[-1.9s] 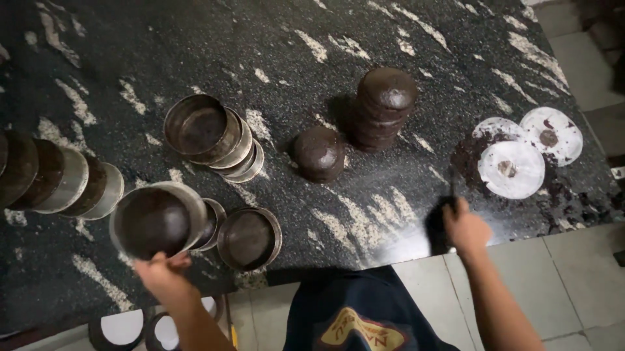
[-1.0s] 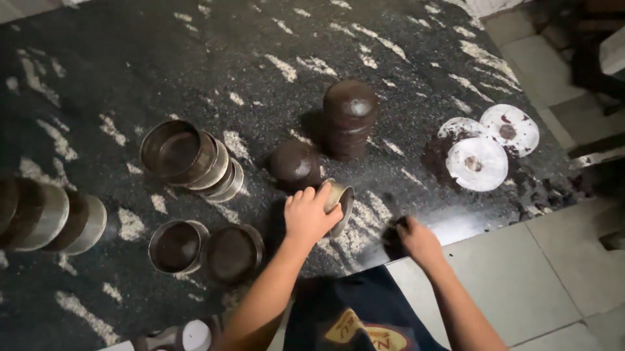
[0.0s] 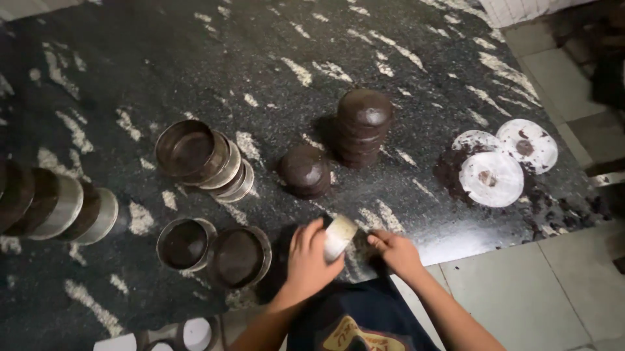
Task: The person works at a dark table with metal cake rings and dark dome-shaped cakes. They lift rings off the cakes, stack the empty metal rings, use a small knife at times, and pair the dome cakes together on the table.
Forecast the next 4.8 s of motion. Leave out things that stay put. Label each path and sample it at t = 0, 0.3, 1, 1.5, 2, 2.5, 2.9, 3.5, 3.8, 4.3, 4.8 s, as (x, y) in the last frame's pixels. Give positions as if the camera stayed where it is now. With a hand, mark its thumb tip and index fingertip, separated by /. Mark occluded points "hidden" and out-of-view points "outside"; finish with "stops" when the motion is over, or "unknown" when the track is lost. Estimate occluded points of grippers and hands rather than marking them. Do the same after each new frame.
round metal cake tin: (339, 237) (348, 221) (335, 227) (324, 240) (328, 232) (318, 236) (227, 242) (229, 249) stops
round metal cake tin: (186, 244) (186, 244) (186, 244) (186, 244) (186, 244) (186, 244) (186, 244) (186, 244) (179, 240) (166, 251) (141, 259)
small black-handled knife: (366, 231) (362, 218) (354, 223) (400, 227) (370, 235) (370, 235) (370, 235) (378, 234) (390, 240) (384, 257) (458, 225)
dark dome-shaped cake: (184, 244) (184, 244) (184, 244) (184, 244) (184, 244) (184, 244) (184, 244) (184, 244) (177, 241) (163, 252) (141, 261)
left hand: (341, 254)/(327, 228) (349, 238)/(343, 206) (341, 245)/(321, 204) (323, 262)/(309, 231) (322, 281)/(304, 234) (326, 285)/(307, 241) (199, 272)/(208, 237) (191, 252)/(189, 255) (171, 257)/(188, 264) (175, 273)/(185, 275) (121, 303)/(127, 301)
right hand: (369, 239)/(369, 234) (369, 224)/(373, 213) (361, 224)/(365, 216) (365, 228)/(371, 216) (386, 208)/(341, 185) (366, 207)/(328, 212) (369, 190)/(368, 171) (409, 231)/(409, 212) (408, 249)/(402, 232) (396, 268)/(393, 256) (451, 236)/(462, 230)

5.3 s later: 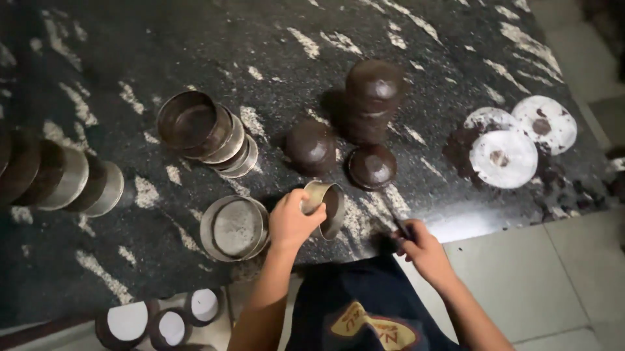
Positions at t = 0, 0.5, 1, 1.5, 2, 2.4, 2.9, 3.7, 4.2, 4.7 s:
round metal cake tin: (324, 209) (350, 208) (319, 241) (323, 231) (326, 221) (314, 232) (322, 213) (165, 220) (163, 263) (173, 257)
small black-handled knife: (398, 221) (376, 213) (351, 227) (354, 219) (355, 213) (398, 221) (415, 171) stops
left hand: (322, 207)/(305, 198) (343, 212)/(330, 185) (326, 257)/(310, 237) (328, 257)/(321, 232) (333, 236)/(313, 202) (321, 258)/(304, 227) (307, 218)/(310, 202) (187, 273)/(164, 245) (145, 288)/(160, 263) (152, 287)/(155, 290)
right hand: (405, 239)/(402, 225) (375, 223)/(378, 205) (358, 230)/(359, 225) (362, 221)/(363, 219) (360, 216)/(364, 208) (406, 224)/(412, 227) (377, 206)/(361, 190) (352, 195)/(333, 190) (292, 165)/(294, 125) (298, 170)/(294, 123)

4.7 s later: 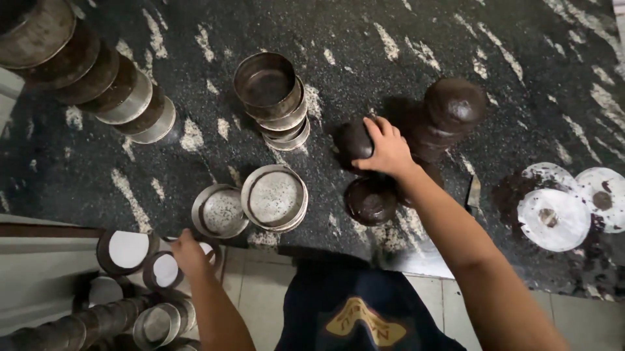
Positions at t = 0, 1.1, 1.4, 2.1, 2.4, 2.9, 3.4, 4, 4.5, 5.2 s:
dark dome-shaped cake: (371, 200) (371, 200) (371, 200) (371, 200) (371, 200) (371, 200) (371, 200) (371, 200) (378, 210) (372, 203)
dark dome-shaped cake: (361, 142) (455, 175) (425, 175) (429, 174) (429, 174) (429, 174) hidden hidden hidden hidden
dark dome-shaped cake: hidden (365, 150) (365, 150) (358, 146) (358, 140) (495, 186) (437, 173) (435, 180) stops
left hand: (186, 231)/(186, 234) (178, 222)/(177, 213) (181, 224)/(181, 215) (187, 228)/(189, 220) (177, 246)/(179, 238) (193, 228)/(195, 220) (258, 220)/(257, 211) (376, 243)/(376, 229) (384, 244)/(391, 197) (387, 206)/(378, 185)
right hand: (356, 166)/(367, 118) (426, 193)/(468, 159) (413, 189)/(445, 157) (344, 170)/(364, 126) (348, 153)/(366, 121) (510, 213)/(510, 157) (425, 193)/(459, 152) (451, 217)/(492, 185) (567, 241)/(610, 235) (524, 296)/(524, 289)

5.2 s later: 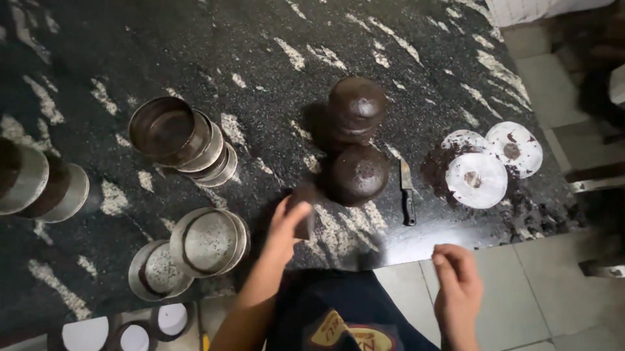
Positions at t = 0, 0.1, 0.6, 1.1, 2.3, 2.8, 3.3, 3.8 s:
dark dome-shaped cake: (303, 211) (307, 199) (379, 166) (369, 173) (364, 160) (367, 166) stops
left hand: (313, 211)/(303, 192) (303, 197)/(304, 183) (397, 196)/(392, 149) (351, 163)/(347, 151) (332, 138)/(345, 134) (333, 165)/(332, 153) (328, 157)/(340, 150) (334, 163)/(338, 154)
right hand: (441, 257)/(439, 250) (434, 260)/(431, 254) (457, 215)/(454, 209) (393, 155)/(383, 143) (391, 163)/(392, 144) (408, 152)/(386, 140) (402, 166)/(380, 156) (403, 161)/(379, 152)

